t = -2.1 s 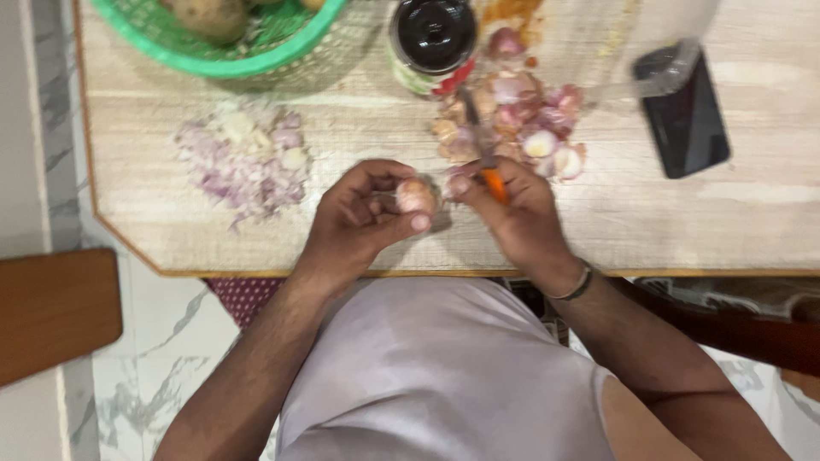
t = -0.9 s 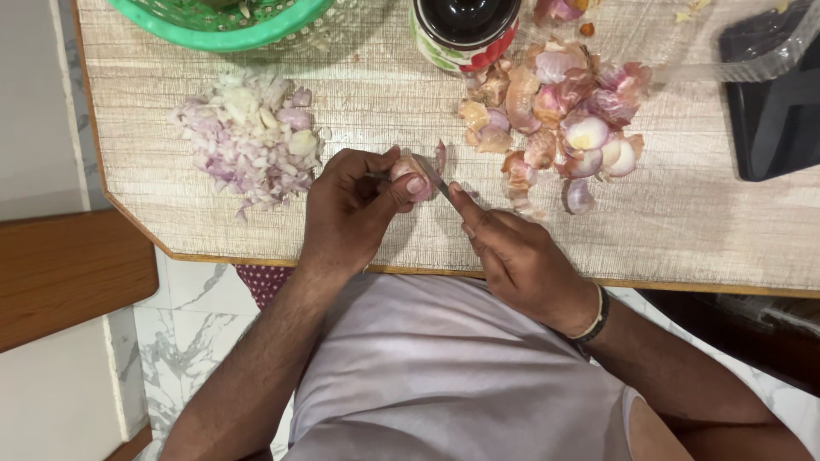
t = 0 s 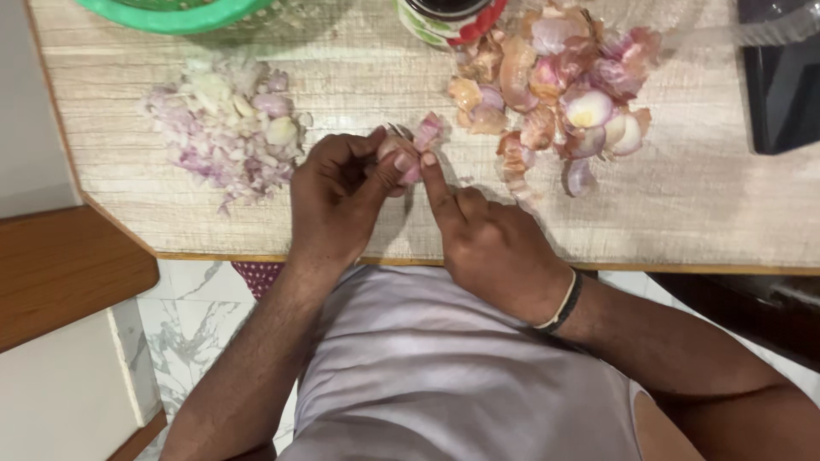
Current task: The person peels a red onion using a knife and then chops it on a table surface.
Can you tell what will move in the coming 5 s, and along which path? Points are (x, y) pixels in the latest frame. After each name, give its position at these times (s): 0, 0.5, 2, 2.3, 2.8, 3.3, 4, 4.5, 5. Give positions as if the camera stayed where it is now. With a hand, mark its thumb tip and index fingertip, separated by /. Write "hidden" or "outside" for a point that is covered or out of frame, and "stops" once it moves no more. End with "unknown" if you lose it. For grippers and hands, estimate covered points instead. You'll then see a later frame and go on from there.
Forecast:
small red onion: (398, 159) (400, 158) (446, 205) (448, 218) (439, 207) (437, 206) (428, 224) (436, 225) (449, 217)
orange-handled knife: (418, 151) (446, 176) (548, 124) (660, 88) (596, 165) (580, 173) (472, 247) (479, 240) (530, 209)
onion end slice: hidden (426, 140) (511, 146) hidden hidden hidden hidden hidden hidden
left hand: (395, 163)/(389, 151) (389, 157)/(385, 139) (439, 221)/(435, 156) (440, 233)/(445, 181) (423, 212)/(437, 165) (422, 222)/(430, 168) (450, 268)/(437, 185) (454, 268)/(447, 181) (459, 265)/(448, 177)
right hand: (462, 227)/(433, 163) (485, 246)/(455, 181) (514, 165)/(511, 158) (606, 110)/(628, 58) (561, 249)/(562, 196) (574, 253)/(544, 184) (491, 255)/(477, 247) (494, 250)/(484, 236) (500, 253)/(510, 215)

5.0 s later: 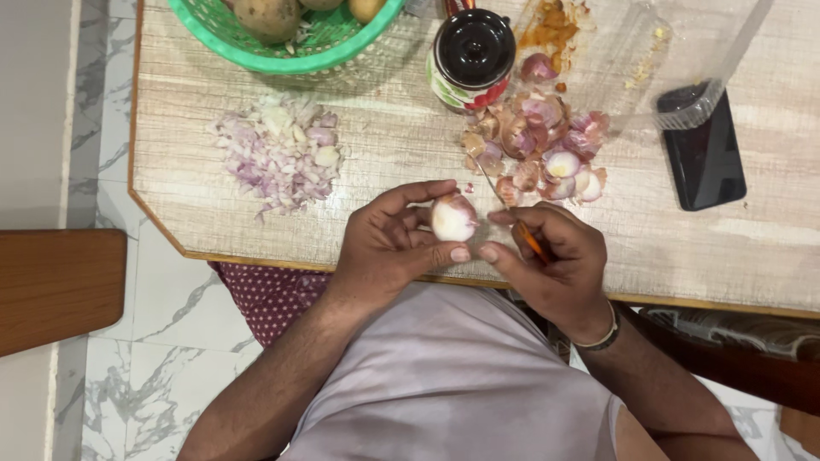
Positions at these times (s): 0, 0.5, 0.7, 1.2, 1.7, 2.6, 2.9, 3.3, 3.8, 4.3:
small red onion: (454, 218) (462, 231) (458, 225) (467, 241) (455, 223) (452, 229) (452, 233) (460, 248) (454, 236) (445, 231)
orange-handled knife: (510, 215) (512, 198) (522, 208) (512, 194) (498, 248) (492, 215) (537, 198) (508, 250) (518, 198) (500, 195)
left hand: (459, 253)/(453, 191) (466, 265)/(465, 203) (465, 259)/(457, 198) (467, 273)/(468, 203) (445, 244)/(454, 194) (443, 243)/(459, 210) (443, 251)/(458, 207) (448, 257)/(461, 204) (436, 245)/(456, 215) (458, 255)/(453, 216)
right hand: (488, 249)/(496, 220) (492, 202)/(493, 203) (498, 231)/(503, 208) (498, 195)/(502, 193) (506, 264)/(505, 244) (505, 231)/(508, 233) (488, 249)/(503, 200) (484, 263)/(479, 246) (510, 220)/(509, 200) (482, 227)/(483, 214)

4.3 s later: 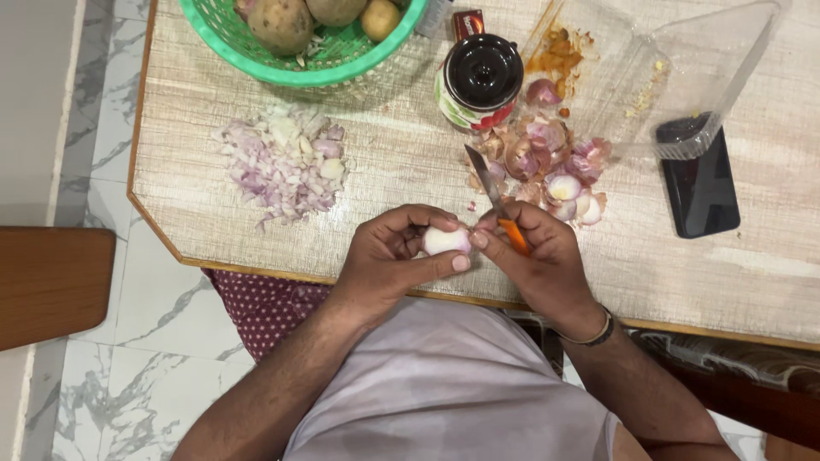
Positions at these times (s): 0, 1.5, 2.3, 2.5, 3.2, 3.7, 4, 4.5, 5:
orange-handled knife: (500, 209) (532, 216) (537, 193) (527, 207) (476, 256) (475, 254) (476, 254) (530, 216) (481, 249)
left hand: (459, 264)/(455, 227) (459, 268)/(458, 218) (441, 257)/(455, 218) (438, 250)/(445, 206) (442, 257)/(447, 216) stops
right hand: (481, 240)/(482, 226) (514, 248)/(507, 216) (519, 206)/(525, 178) (529, 228)/(525, 194) (489, 266)/(483, 244) (491, 264)/(486, 246) (486, 263)/(483, 244) (519, 225)/(517, 202) (477, 260)/(481, 216)

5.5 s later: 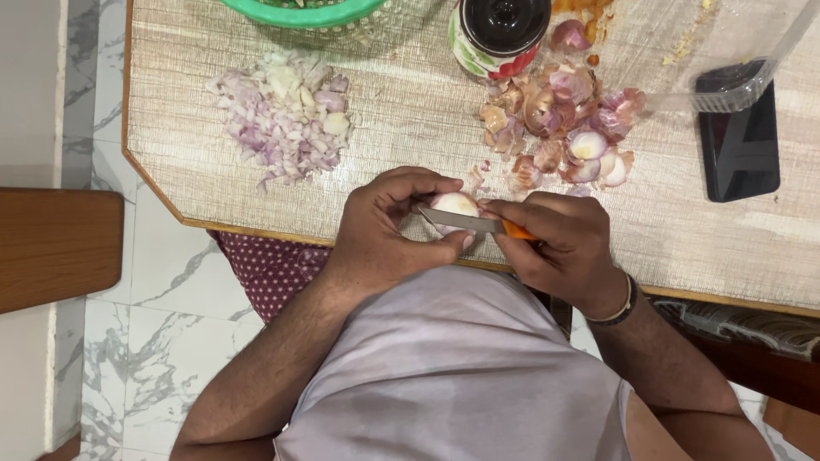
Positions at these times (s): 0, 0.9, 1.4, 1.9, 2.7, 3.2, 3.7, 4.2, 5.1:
small red onion: (454, 215) (461, 215) (455, 213) (455, 210) (464, 220) (461, 211) (465, 203) (469, 197) (449, 211)
orange-handled knife: (491, 225) (518, 204) (492, 236) (492, 226) (522, 205) (512, 204) (576, 152) (494, 227) (487, 228)
left hand: (462, 241)/(458, 193) (469, 251)/(462, 188) (464, 246)/(461, 184) (459, 241)/(456, 185) (469, 252)/(469, 192) (470, 239)/(471, 183) (455, 227)/(466, 176) (459, 231)/(461, 181) (453, 234)/(450, 182)
right hand: (502, 229)/(489, 204) (537, 227)/(520, 199) (501, 247)/(509, 240) (504, 236)/(510, 230) (497, 227)/(497, 201) (497, 210)/(499, 211) (563, 163)/(576, 151) (506, 242)/(507, 228) (502, 242)/(500, 232)

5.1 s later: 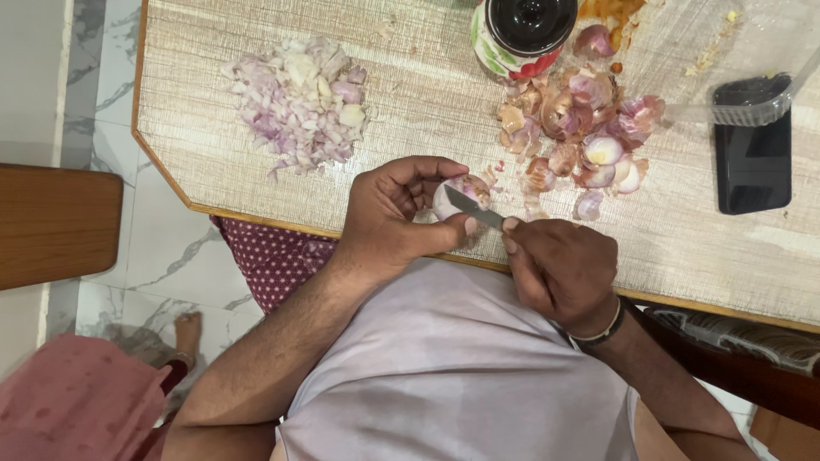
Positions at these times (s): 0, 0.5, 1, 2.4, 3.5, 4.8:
orange-handled knife: (498, 222) (575, 171) (499, 219) (494, 208) (506, 213) (527, 196)
left hand: (465, 226)/(463, 173) (465, 226)/(471, 170) (474, 235)/(473, 176) (457, 226)/(462, 179) (475, 245)/(477, 191) (463, 232)/(466, 168)
right hand: (513, 236)/(512, 226) (546, 191)/(551, 178) (502, 223)/(505, 206) (504, 224)/(504, 199) (508, 217)/(514, 203) (531, 209)/(533, 185)

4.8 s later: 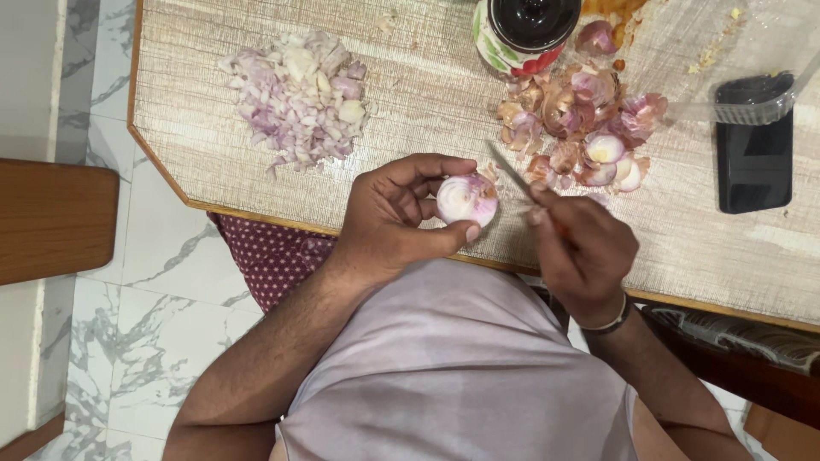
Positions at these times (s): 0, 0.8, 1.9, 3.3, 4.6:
orange-handled knife: (533, 197) (499, 208) (552, 191) (566, 157) (537, 198)
left hand: (468, 232)/(472, 168) (476, 228)/(475, 171) (461, 215)/(466, 163) (462, 194)/(483, 171) (456, 185)/(481, 169)
right hand: (537, 210)/(539, 186) (503, 213)/(514, 203) (525, 213)/(529, 193) (555, 168)/(558, 140) (539, 212)/(546, 188)

